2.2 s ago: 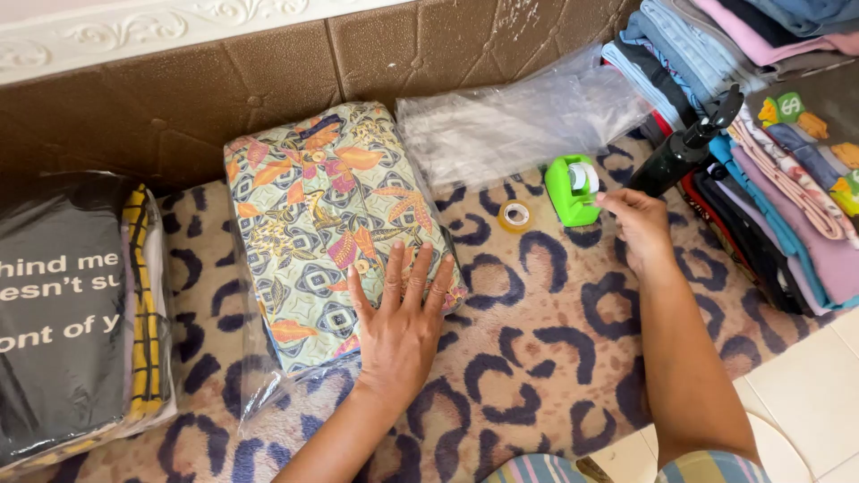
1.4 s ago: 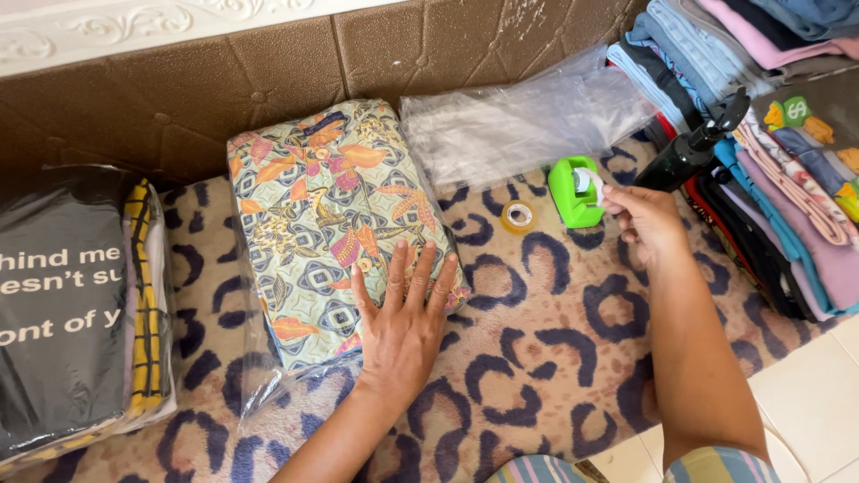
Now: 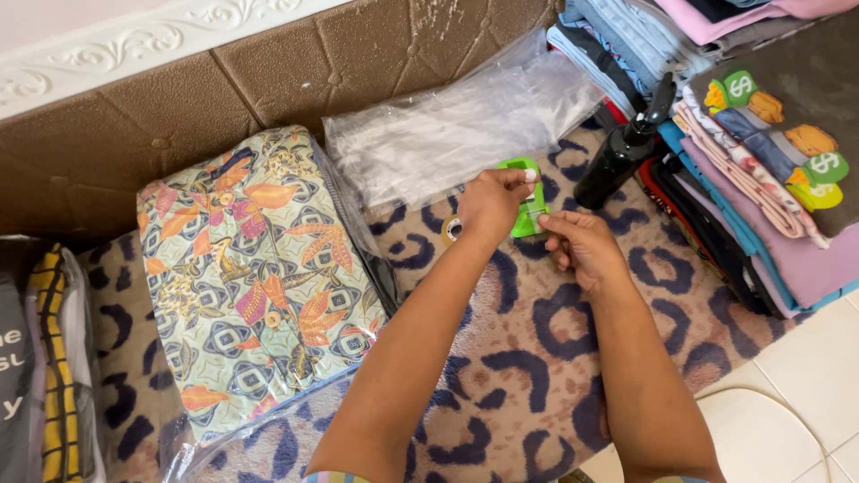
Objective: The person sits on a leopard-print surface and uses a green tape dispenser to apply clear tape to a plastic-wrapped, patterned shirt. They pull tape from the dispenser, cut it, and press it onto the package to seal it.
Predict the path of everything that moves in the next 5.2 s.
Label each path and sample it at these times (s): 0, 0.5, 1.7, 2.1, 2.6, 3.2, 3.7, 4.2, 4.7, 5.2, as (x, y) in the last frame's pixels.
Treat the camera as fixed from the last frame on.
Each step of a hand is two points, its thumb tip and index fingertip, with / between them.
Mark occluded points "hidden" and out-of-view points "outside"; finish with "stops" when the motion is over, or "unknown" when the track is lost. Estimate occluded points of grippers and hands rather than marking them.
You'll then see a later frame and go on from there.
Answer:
white empty tape core: (529, 178) (525, 178) (520, 196) stops
strip of clear tape: (538, 208) (537, 215) hidden hidden hidden (378, 373) (371, 374) (325, 394) hidden hidden
left hand: (531, 192)/(528, 184) (531, 195)/(528, 190) (405, 353)/(402, 350) (378, 376)/(380, 375) (379, 371)/(374, 369) (367, 383)/(356, 380) (361, 390)/(353, 384) (262, 423)/(254, 424) (363, 394)/(318, 342) (310, 370)/(320, 321)
right hand: (540, 218)/(544, 224) (537, 223)/(544, 229) (476, 343)/(466, 344) (463, 355)/(455, 357) (437, 372)/(429, 374) (394, 375)/(387, 381) (386, 372)/(379, 391) (365, 367)/(363, 388) (358, 384)/(350, 410) (493, 265)/(500, 249)

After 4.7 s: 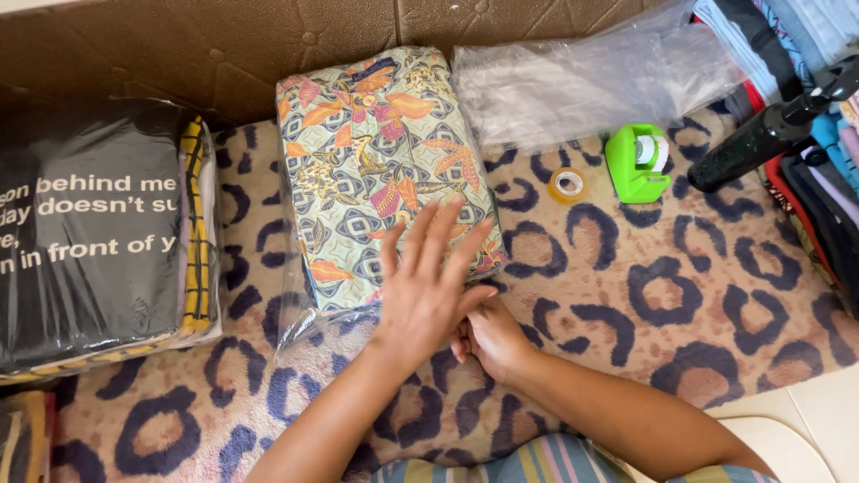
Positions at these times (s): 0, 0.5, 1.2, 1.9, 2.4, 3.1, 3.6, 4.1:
white empty tape core: (651, 152) (651, 152) (654, 139) (677, 149) (545, 305) (498, 331) (571, 277) (798, 380)
clear plastic dispenser spool: hidden hidden hidden (677, 149) (542, 315) hidden hidden (498, 318)
left hand: (493, 289)/(488, 221) (444, 260)/(475, 212) (419, 286)/(399, 252) (428, 304)/(413, 278) (534, 336)/(514, 279) (481, 334)/(477, 312) (498, 330)/(506, 305) (502, 330)/(507, 305)
right hand: (454, 297)/(442, 319) (625, 204)/(638, 189) (647, 138)/(661, 139) (688, 157)/(695, 158) (555, 319)/(564, 301) (504, 337)/(515, 318) (564, 277)/(557, 266) (817, 382)/(773, 364)

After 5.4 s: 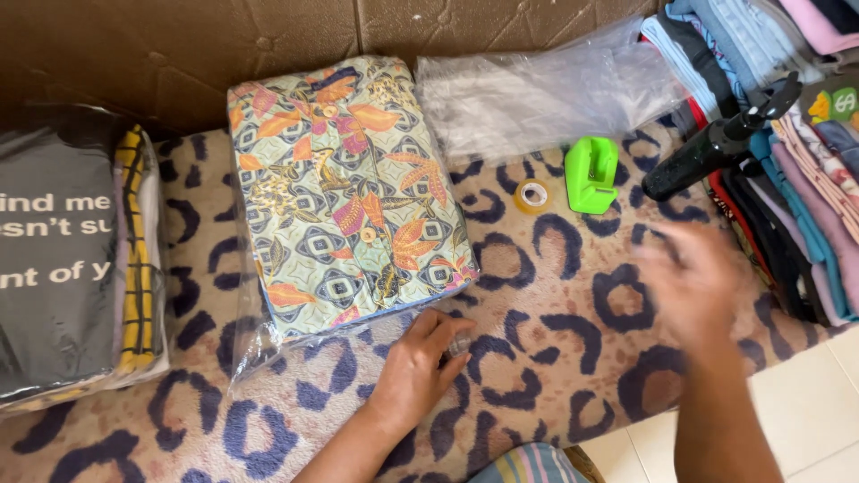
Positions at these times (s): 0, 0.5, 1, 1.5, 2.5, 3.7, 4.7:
yellow tape roll: (532, 197) (529, 215) (495, 313) (462, 353) (470, 359) stops
left hand: (467, 355)/(472, 323) (457, 354)/(463, 333) (477, 358)/(475, 307) (435, 377)/(456, 356) (447, 380)/(455, 355) stops
right hand: (658, 245)/(660, 230) (544, 233)/(523, 217) (496, 332)/(478, 313) (487, 351)/(477, 326) (486, 359)/(484, 335) (498, 360)/(482, 339) (499, 356)/(483, 335)

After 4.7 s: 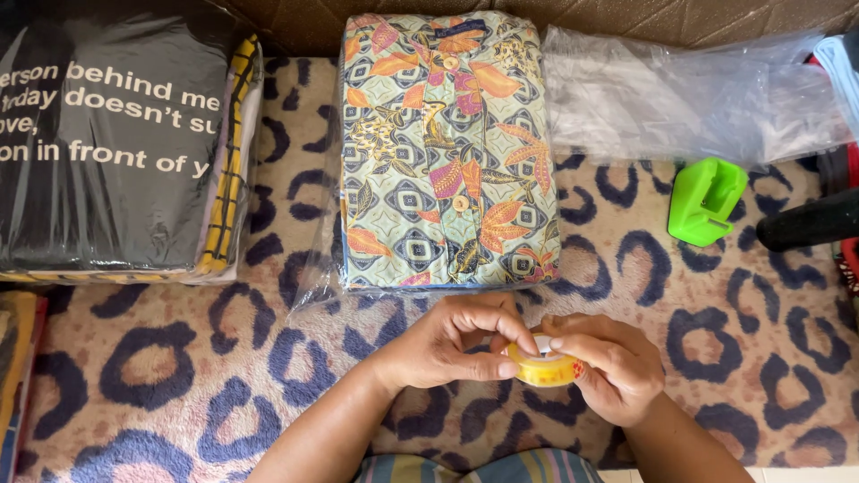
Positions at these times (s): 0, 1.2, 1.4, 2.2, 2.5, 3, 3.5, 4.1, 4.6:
yellow tape roll: (546, 361) (546, 359) (547, 361) (555, 366) (552, 365) (556, 368) (566, 353) (565, 340) (559, 343)
left hand: (516, 369)/(534, 350) (528, 375)/(533, 354) (531, 378)/(529, 355) (532, 368)/(541, 361) (534, 365)/(537, 359) (531, 376)/(546, 359) (531, 350)/(546, 309) (537, 339)/(530, 332) (525, 341)/(525, 330)
right hand: (573, 365)/(558, 339) (572, 361)/(558, 335) (574, 361)/(558, 334) (553, 378)/(545, 342) (559, 376)/(549, 340) (565, 379)/(554, 343) (559, 364)/(568, 335) (558, 352)/(564, 343) (557, 366)/(558, 349)

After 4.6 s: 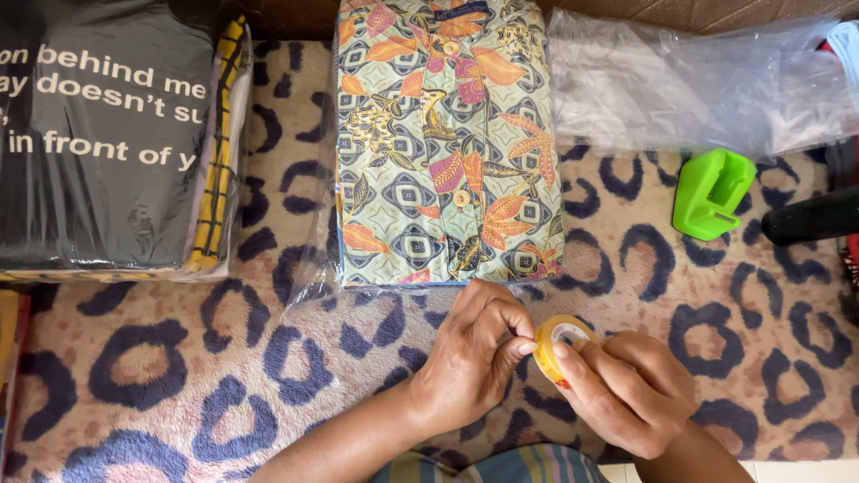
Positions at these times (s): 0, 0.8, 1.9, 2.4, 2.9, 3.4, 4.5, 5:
yellow tape roll: (564, 346) (566, 342) (559, 334) (563, 321) (560, 318) (548, 330) (506, 334) (531, 348)
clear plastic dispenser spool: hidden hidden hidden hidden hidden hidden (514, 347) (535, 357)
left hand: (530, 346)/(529, 333) (542, 346)/(540, 335) (524, 314)/(527, 319) (520, 314)/(524, 319) (516, 309)/(520, 312) (511, 336)/(504, 312) (497, 353)/(474, 329) (510, 357)/(475, 325)
right hand: (561, 368)/(563, 351) (554, 353)/(568, 341) (543, 335)/(559, 314) (552, 316)/(565, 301) (548, 304)/(562, 300) (533, 342)/(542, 326) (508, 368)/(531, 341) (523, 379)/(539, 363)

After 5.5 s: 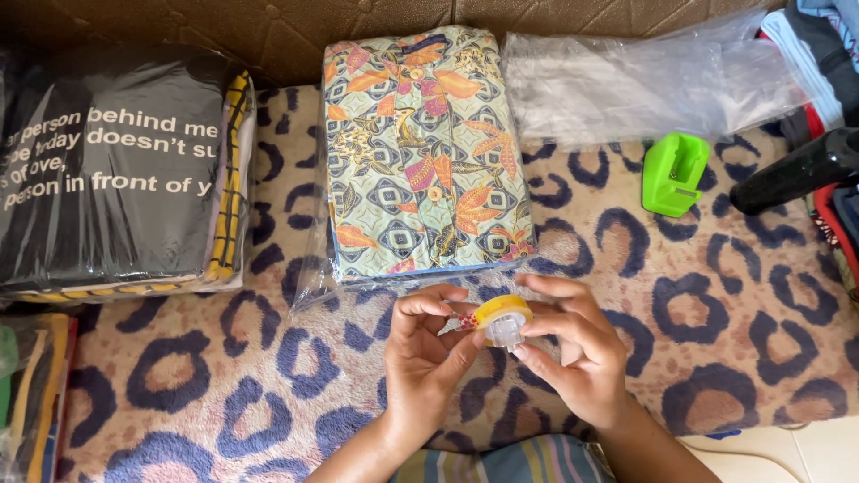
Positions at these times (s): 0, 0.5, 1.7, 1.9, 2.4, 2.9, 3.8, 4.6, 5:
left hand: (480, 337)/(446, 315) (496, 358)/(452, 323) (495, 352)/(448, 322) (495, 356)/(449, 321) (501, 358)/(455, 314) (493, 347)/(452, 304) (486, 337)/(445, 301) (495, 343)/(454, 318) (505, 355)/(456, 320)
right hand: (519, 347)/(525, 331) (512, 351)/(503, 324) (504, 363)/(500, 305) (505, 362)/(501, 307) (514, 361)/(514, 306) (502, 363)/(516, 303) (520, 342)/(504, 325) (519, 338)/(516, 329) (512, 349)/(512, 334)

